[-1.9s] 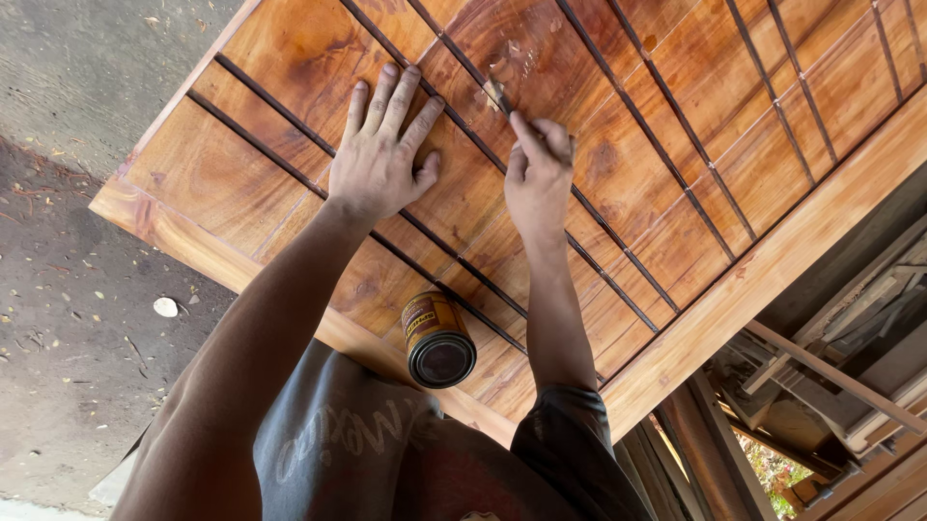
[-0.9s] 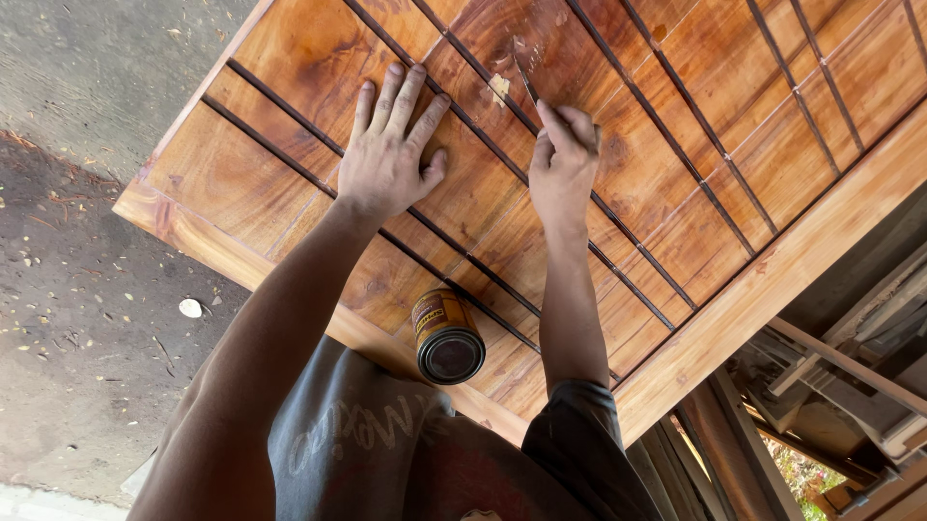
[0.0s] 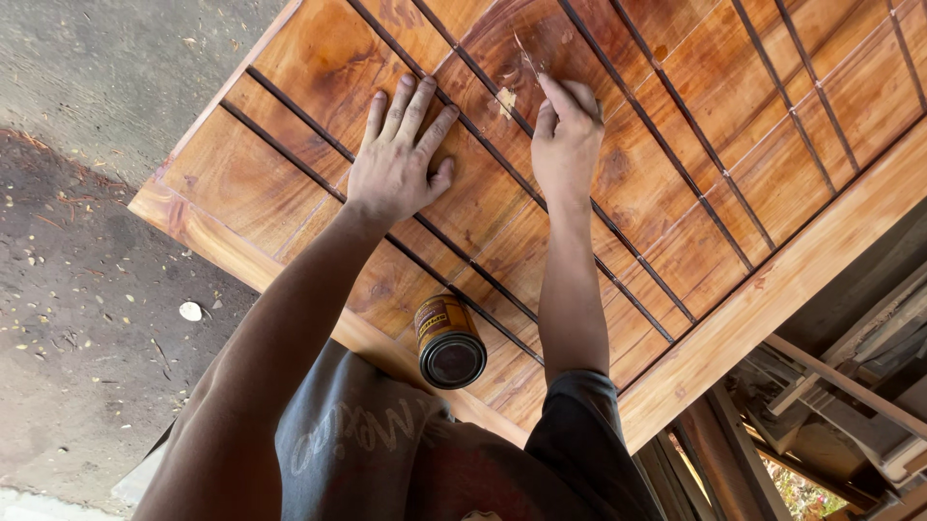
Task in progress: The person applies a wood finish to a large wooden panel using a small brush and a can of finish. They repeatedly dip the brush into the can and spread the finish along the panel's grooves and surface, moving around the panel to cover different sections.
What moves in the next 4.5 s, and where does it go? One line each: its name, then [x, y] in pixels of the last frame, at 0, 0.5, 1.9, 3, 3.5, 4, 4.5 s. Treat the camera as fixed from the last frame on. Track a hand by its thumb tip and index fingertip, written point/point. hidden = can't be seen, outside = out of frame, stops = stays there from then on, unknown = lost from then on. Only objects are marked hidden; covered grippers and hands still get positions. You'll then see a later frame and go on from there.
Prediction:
small knife with dark handle: [540, 77] [503, 90] [367, 355] [343, 388] [458, 412] [460, 411] [342, 377]
small tin can with yellow label: [449, 339] [449, 339] [257, 218] [248, 183] stops
round metal can lid: [453, 362] [453, 362] [256, 225] [242, 191] stops
left hand: [446, 161]/[450, 105] [444, 160]/[447, 104] [262, 257]/[297, 229] [258, 227]/[281, 197] stops
right hand: [549, 105]/[542, 79] [515, 100]/[506, 74] [357, 352]/[377, 349] [350, 394]/[365, 383] [452, 420]/[463, 413] [458, 419]/[466, 415] [341, 383]/[355, 368]

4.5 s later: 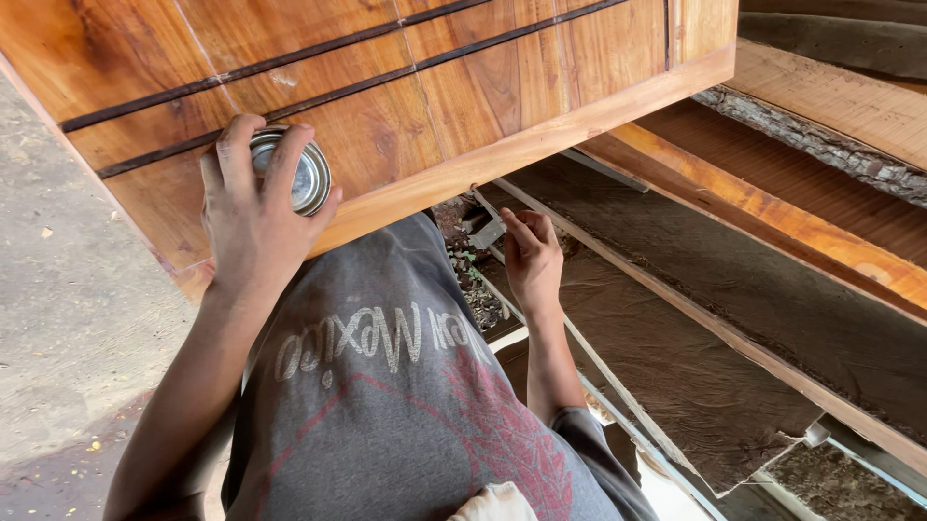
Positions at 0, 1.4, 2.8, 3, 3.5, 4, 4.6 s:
small knife with dark handle: [505, 227] outside outside outside outside outside outside
small tin can with yellow label: [284, 171] [300, 169] stops
round metal can lid: [287, 172] [322, 176] stops
left hand: [330, 194]/[304, 143] [330, 189]/[338, 128] stops
right hand: [511, 232]/[504, 211] outside outside outside outside outside outside

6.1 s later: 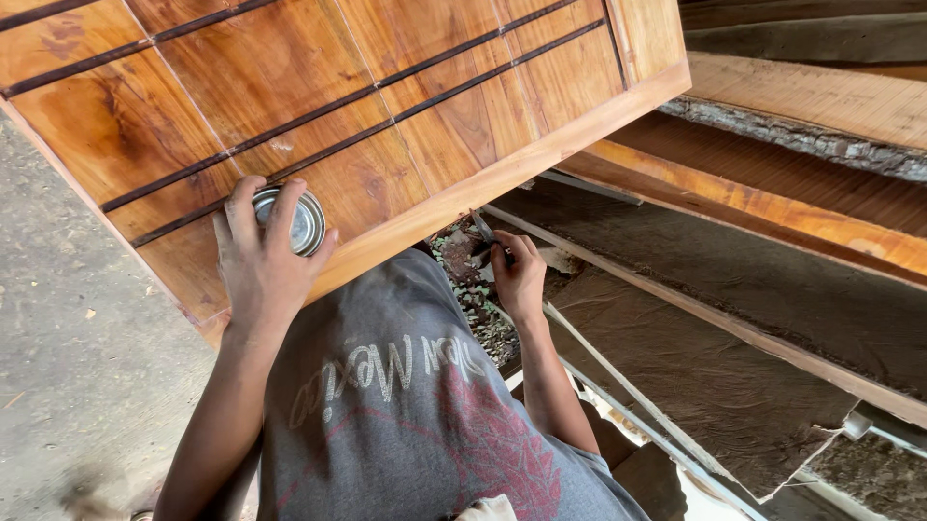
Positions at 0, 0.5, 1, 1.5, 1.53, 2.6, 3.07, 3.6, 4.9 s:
small knife with dark handle: [495, 243] [491, 251] [487, 241] [587, 166] [596, 153] [592, 20] [591, 15] [588, 17] [576, 57]
small tin can with yellow label: [285, 221] [282, 223] [283, 220] [297, 207] [299, 206] [461, 153] [464, 157] [463, 159] [462, 166]
round metal can lid: [287, 223] [285, 224] [283, 222] [297, 210] [298, 209] [460, 166] [461, 169] [460, 171] [462, 177]
left hand: [329, 235]/[300, 187] [329, 236]/[300, 186] [327, 231]/[297, 182] [336, 216]/[302, 173] [336, 216]/[301, 172] [475, 158]/[438, 137] [471, 159]/[439, 140] [471, 160]/[440, 141] [475, 166]/[442, 146]
right hand: [496, 247]/[496, 233] [489, 257]/[488, 241] [488, 247]/[485, 228] [585, 175]/[590, 151] [593, 164]/[596, 141] [596, 28]/[583, 11] [599, 34]/[586, 10] [595, 33]/[581, 11] [581, 58]/[568, 48]

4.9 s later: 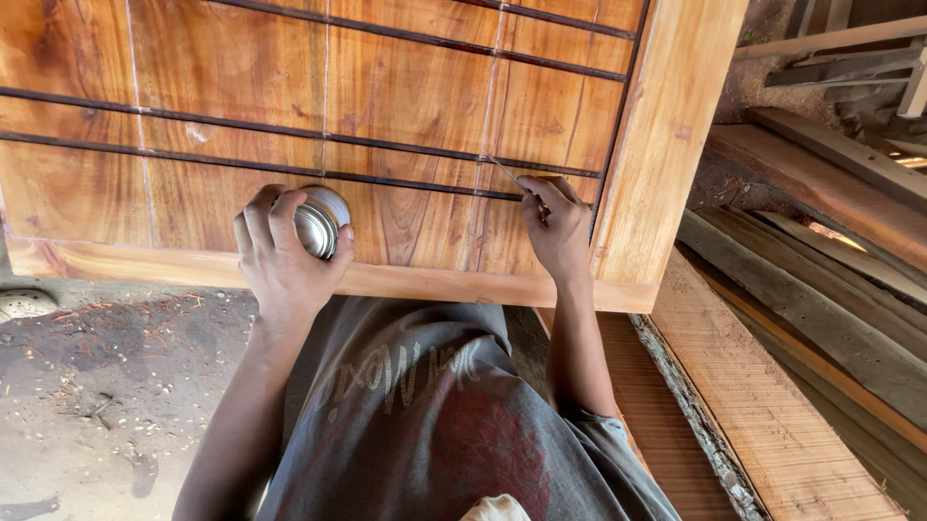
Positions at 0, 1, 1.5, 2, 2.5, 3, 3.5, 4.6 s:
small knife with dark handle: [527, 190] [413, 187] [388, 175] [384, 174] [388, 177] [389, 179] [405, 176] [106, 266]
small tin can with yellow label: [317, 220] [243, 256] [200, 273] [206, 271] [206, 275] [193, 292] [79, 319] outside
round metal can lid: [309, 230] [279, 252] [252, 262] [257, 262] [257, 264] [243, 262] [177, 261] outside
left hand: [343, 227]/[296, 191] [315, 245]/[257, 215] [287, 253]/[228, 232] [292, 252]/[232, 233] [292, 252]/[230, 232] [281, 253]/[216, 233] [222, 273]/[140, 221] outside
right hand: [532, 194]/[524, 177] [414, 188]/[399, 172] [396, 186]/[378, 168] [397, 186]/[375, 170] [402, 193]/[381, 177] [394, 188]/[381, 166] [400, 196]/[401, 160] [122, 275]/[61, 235]

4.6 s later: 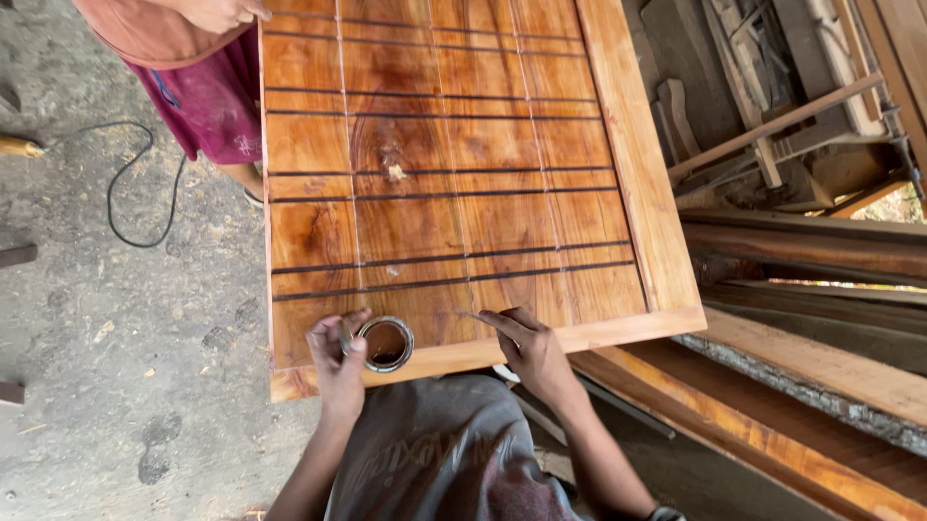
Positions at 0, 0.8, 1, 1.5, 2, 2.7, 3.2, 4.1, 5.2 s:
small knife with dark handle: [500, 327] [423, 317] [441, 313] [505, 300] [575, 257] [564, 241] [564, 238] stops
small tin can with yellow label: [385, 343] [385, 343] [385, 343] [402, 318] [417, 328] [542, 297] [547, 296] [550, 288] [554, 294]
round metal can lid: [345, 337] [297, 370] [287, 362] [381, 334] [377, 349] [504, 317] [509, 318] [510, 317] [524, 314]
left hand: [367, 338]/[342, 318] [308, 379]/[287, 348] [308, 363]/[275, 339] [411, 349]/[382, 299] [402, 345]/[357, 320] [527, 323]/[487, 291] [531, 322]/[494, 291] [534, 319]/[497, 296] [545, 316]/[503, 289]
right hand: [501, 334]/[484, 313] [444, 322]/[433, 316] [453, 313]/[444, 312] [510, 314]/[509, 297] [576, 266]/[578, 261] [567, 250]/[567, 245] [568, 246]/[568, 241] stops

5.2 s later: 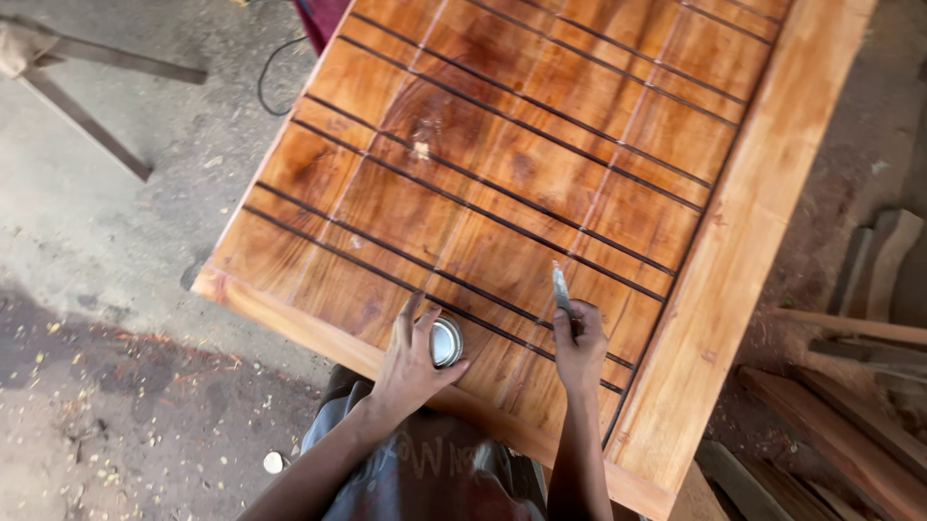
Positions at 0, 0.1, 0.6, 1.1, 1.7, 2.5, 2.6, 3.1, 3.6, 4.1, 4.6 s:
small knife with dark handle: [563, 301] [563, 300] [553, 300] [450, 282] [412, 289] [434, 322] [429, 329] [439, 340] [546, 336] [627, 332] [716, 245]
small tin can with yellow label: [439, 340] [439, 343] [392, 334] [286, 300] [271, 276] [258, 273] [263, 273] [255, 254] [336, 258] [521, 192] [533, 195]
round metal can lid: [439, 343] [440, 348] [385, 339] [277, 305] [269, 278] [254, 274] [259, 274] [253, 254] [323, 254] [518, 186] [534, 182]
left hand: [464, 361]/[432, 304] [462, 371]/[441, 312] [407, 358]/[378, 303] [299, 325]/[270, 272] [284, 303]/[275, 247] [284, 283]/[261, 249] [283, 283]/[264, 246] [273, 285]/[274, 231] [344, 280]/[346, 222] [522, 214]/[540, 167] [546, 178]/[544, 174]
right hand: [559, 311]/[565, 306] [560, 310]/[565, 305] [548, 310]/[556, 306] [443, 300]/[452, 294] [399, 300]/[413, 290] [423, 333]/[434, 326] [420, 339]/[433, 331] [423, 358]/[444, 348] [532, 342]/[548, 335] [619, 340]/[626, 329] [716, 258]/[724, 245]

